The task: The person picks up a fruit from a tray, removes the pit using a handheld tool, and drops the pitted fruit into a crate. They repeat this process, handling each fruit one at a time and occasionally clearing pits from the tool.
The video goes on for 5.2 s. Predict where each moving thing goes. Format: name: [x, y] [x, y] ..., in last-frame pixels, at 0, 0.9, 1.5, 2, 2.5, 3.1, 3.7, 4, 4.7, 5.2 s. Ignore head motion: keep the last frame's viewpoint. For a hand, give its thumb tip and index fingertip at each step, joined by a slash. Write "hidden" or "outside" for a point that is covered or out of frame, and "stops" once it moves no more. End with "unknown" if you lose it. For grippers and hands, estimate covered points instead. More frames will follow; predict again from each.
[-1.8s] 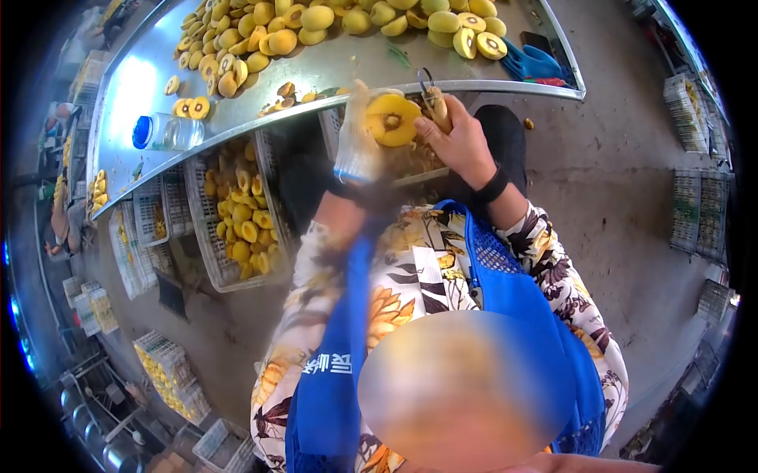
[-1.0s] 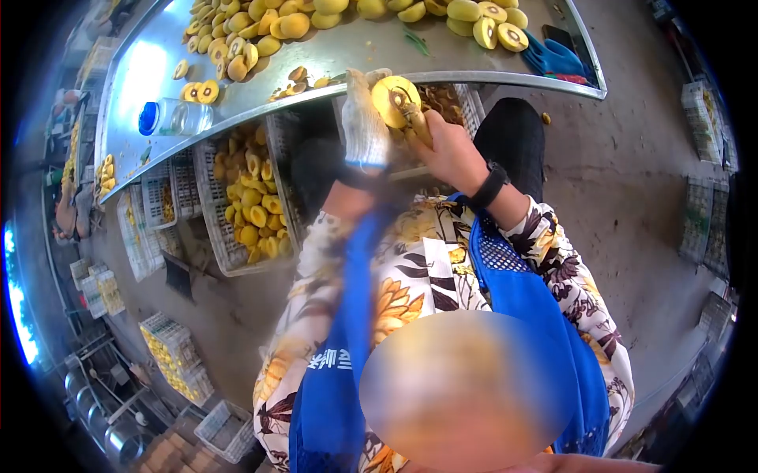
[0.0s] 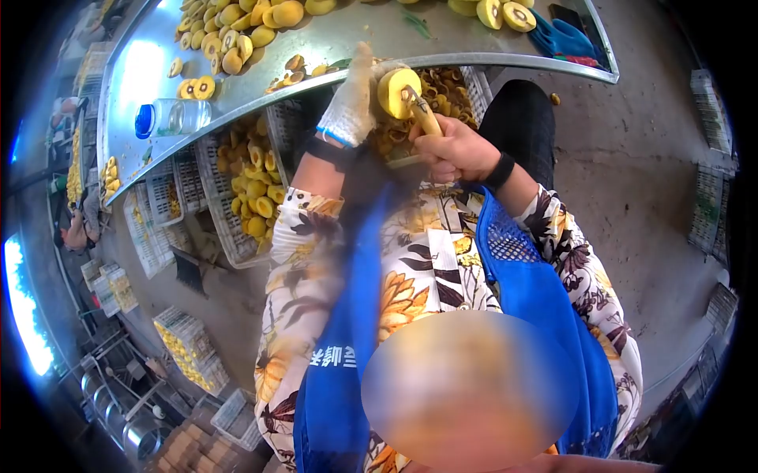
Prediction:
wooden-handled pitting tool: [423, 114] [420, 113] [412, 114] [403, 122] [399, 128] [394, 135] [389, 133] [391, 128] [434, 117] [488, 115]
yellow peach half: [399, 93] [411, 94] [400, 94] [403, 94] [393, 99] [390, 105] [383, 100] [362, 103] [269, 151] hidden
left hand: [358, 46]/[407, 67] [400, 65]/[410, 69] [380, 71]/[393, 68] [386, 68]/[394, 70] [364, 66]/[386, 74] [366, 74]/[388, 82] [354, 79]/[372, 77] [331, 87]/[361, 81] [240, 149]/[260, 138] outside
right hand: [417, 146]/[415, 138] [409, 143]/[412, 141] [419, 136]/[424, 122] [399, 147]/[400, 143] [396, 144]/[396, 131] [392, 156]/[391, 140] [386, 157]/[386, 152] [394, 138]/[396, 125] [433, 133]/[441, 130] [477, 125]/[483, 119]

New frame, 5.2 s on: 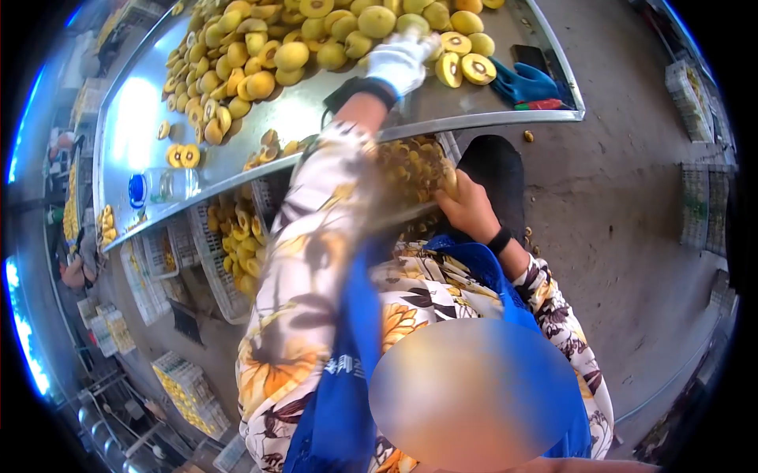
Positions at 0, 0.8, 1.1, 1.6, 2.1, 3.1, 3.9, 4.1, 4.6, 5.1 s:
wooden-handled pitting tool: [449, 179] [386, 159] [384, 163] [377, 187] [372, 188] [366, 202] [349, 209] [361, 200] [437, 177] [469, 132]
yellow peach half: [412, 26] [368, 177] [377, 191] [347, 176] [361, 172] [364, 178] [361, 173] [286, 189] hidden hidden
yellow peach half: [449, 69] [449, 69] [449, 69] [449, 69] [449, 69] [449, 69] [449, 69] [449, 69] [449, 69] [432, 126]
left hand: [418, 61]/[434, 40] [336, 155]/[362, 149] [356, 164]/[373, 164] [312, 162]/[327, 151] [328, 160]/[342, 152] [350, 159]/[356, 158] [332, 155]/[348, 162] [262, 185]/[281, 178] [427, 74]/[405, 65] [428, 126]/[422, 104]
right hand: [439, 190]/[445, 182] [377, 178]/[380, 148] [377, 185]/[379, 163] [365, 202]/[383, 190] [374, 209]/[384, 199] [362, 215]/[360, 209] [343, 229]/[346, 226] [358, 220]/[361, 218] [423, 189]/[426, 190] [449, 141]/[453, 131]

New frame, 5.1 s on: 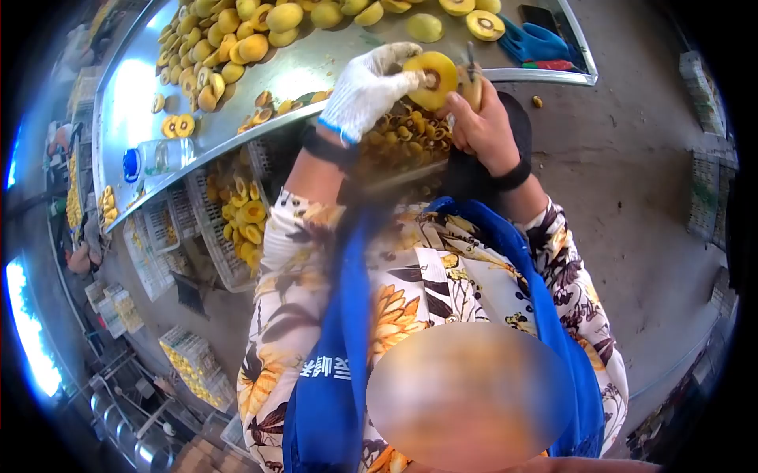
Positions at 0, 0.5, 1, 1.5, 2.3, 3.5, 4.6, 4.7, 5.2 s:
wooden-handled pitting tool: [473, 85] [391, 129] [376, 146] [362, 158] [358, 156] [449, 111] [390, 113] [385, 108] [367, 134]
yellow peach half: [431, 80] [366, 110] [369, 120] [366, 125] [335, 129] hidden hidden hidden hidden
yellow-green peach half: [424, 27] [424, 27] [424, 27] [424, 27] [424, 27] [382, 54] [365, 146] [369, 135] [347, 115]
left hand: [424, 76]/[418, 55] [313, 96]/[347, 86] [321, 99]/[359, 101] [323, 105]/[343, 107] [305, 115]/[329, 116] [350, 19]/[393, 45] [352, 94]/[374, 122] [343, 86]/[385, 119] [297, 104]/[335, 93]
right hand: [450, 94]/[454, 85] [377, 149]/[390, 127] [377, 166]/[385, 154] [356, 181]/[358, 175] [354, 188]/[350, 181] [438, 128]/[448, 111] [373, 140]/[382, 108] [369, 128]/[380, 110] [357, 151]/[377, 141]

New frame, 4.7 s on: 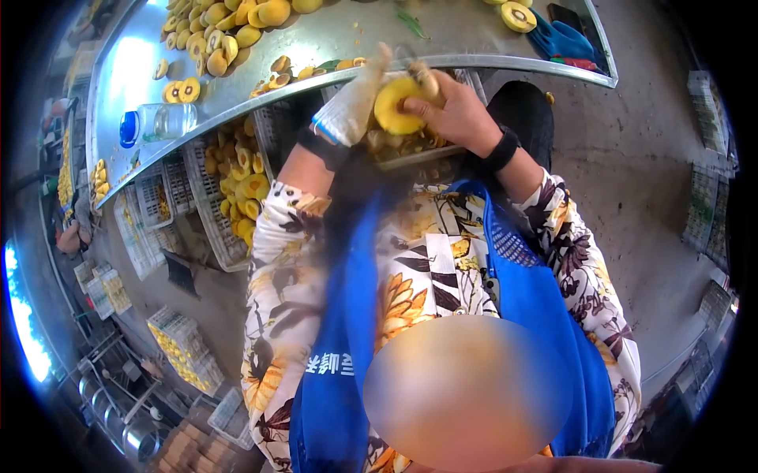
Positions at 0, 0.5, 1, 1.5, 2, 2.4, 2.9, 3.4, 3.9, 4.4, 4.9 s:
wooden-handled pitting tool: [424, 79] [401, 104] [396, 125] [400, 122] [406, 125] [426, 125] [495, 129] [469, 77] [414, 107] [410, 124] [397, 131]
yellow-green peach half: [400, 106] [375, 84] [378, 102] [396, 90] [329, 96] hidden hidden hidden hidden hidden hidden
yellow peach half: [518, 17] [518, 17] [518, 17] [518, 17] [518, 17] [518, 17] [500, 24] [426, 71] [391, 89] [398, 101] [393, 100]
left hand: [386, 49]/[422, 91] [330, 64]/[370, 58] [360, 51]/[391, 77] [369, 61]/[386, 68] [299, 75]/[336, 75] [421, 5]/outside [521, 33]/[512, 14] [413, 59]/[422, 41] [345, 64]/[381, 63] [373, 67]/[399, 76] [362, 69]/[384, 78]
right hand: [408, 97]/[416, 81] [390, 121]/[410, 113] [397, 145]/[408, 137] [393, 148]/[396, 149] [408, 166]/[401, 161] [428, 147]/[435, 141] [490, 143]/[496, 132] [442, 86]/[441, 83] [407, 127]/[425, 121] [410, 140]/[418, 130] [391, 159]/[391, 155]

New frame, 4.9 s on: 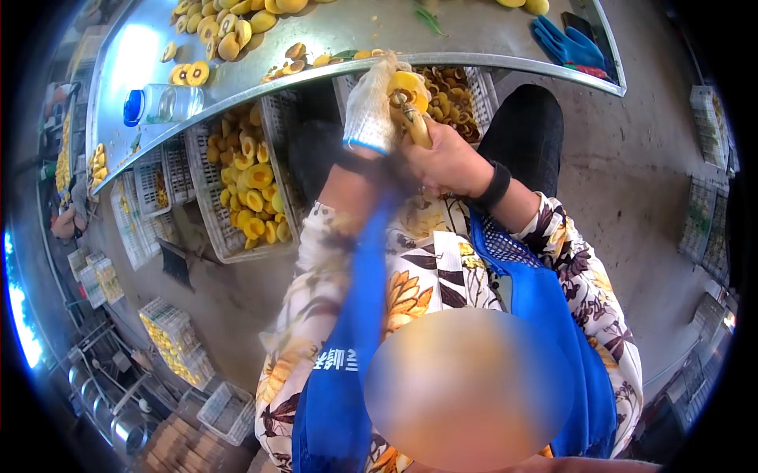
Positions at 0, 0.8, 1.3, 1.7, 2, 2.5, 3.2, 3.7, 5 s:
wooden-handled pitting tool: [415, 123] [421, 120] [444, 106] [508, 105] [480, 35] [453, 84] [429, 116] [445, 73] [407, 121]
yellow peach half: [409, 95] [382, 88] hidden hidden hidden hidden hidden hidden hidden
yellow peach half: outside outside outside outside [448, 47] [406, 86] [421, 90] [416, 92] [394, 87]
left hand: [384, 59]/[405, 70] [362, 58]/[395, 71] [343, 26]/[334, 11] outside [446, 65]/[450, 34] [380, 60]/[405, 63] [399, 66]/[420, 68] [383, 42]/[427, 59] [367, 66]/[384, 67]
right hand: [408, 151]/[408, 147] [420, 161]/[414, 158] [436, 123]/[445, 125] [491, 106]/[492, 107] [465, 42]/[457, 46] [441, 104]/[459, 91] [430, 137]/[439, 128] [420, 87]/[434, 68] [398, 144]/[400, 143]

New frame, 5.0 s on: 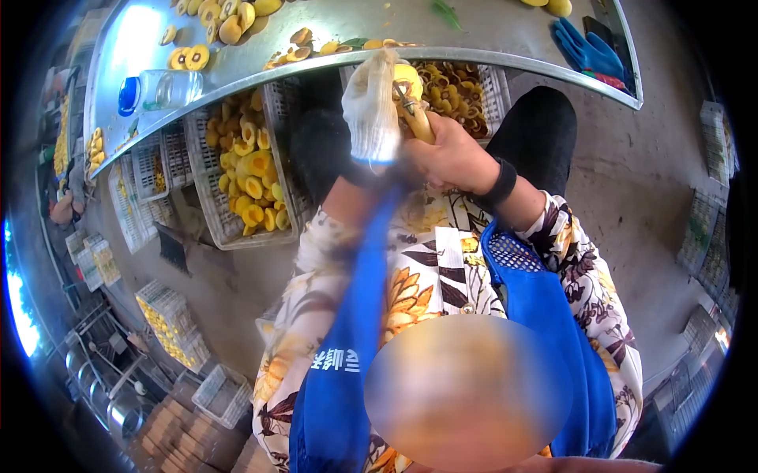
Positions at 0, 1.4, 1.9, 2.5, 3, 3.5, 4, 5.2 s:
wooden-handled pitting tool: [417, 119] [425, 121] [457, 122] [410, 115] [412, 120] [410, 118] [397, 126] [436, 120]
yellow peach half: [231, 31] [231, 31] [240, 33] [381, 93] [394, 100] [400, 85] [395, 97] hidden
left hand: [379, 58]/[396, 60] [211, 66]/[197, 65] [242, 23]/[242, 19] [330, 60]/[374, 62] [357, 61]/[397, 72] [371, 72]/[381, 63] [366, 63]/[392, 69] [256, 11]/[244, 3]
right hand: [407, 143]/[408, 142] [417, 141]/[421, 140] [444, 143]/[449, 126] [401, 137]/[423, 125] [414, 145]/[425, 133] [403, 142]/[402, 131] [394, 164]/[396, 161] [428, 140]/[436, 123]

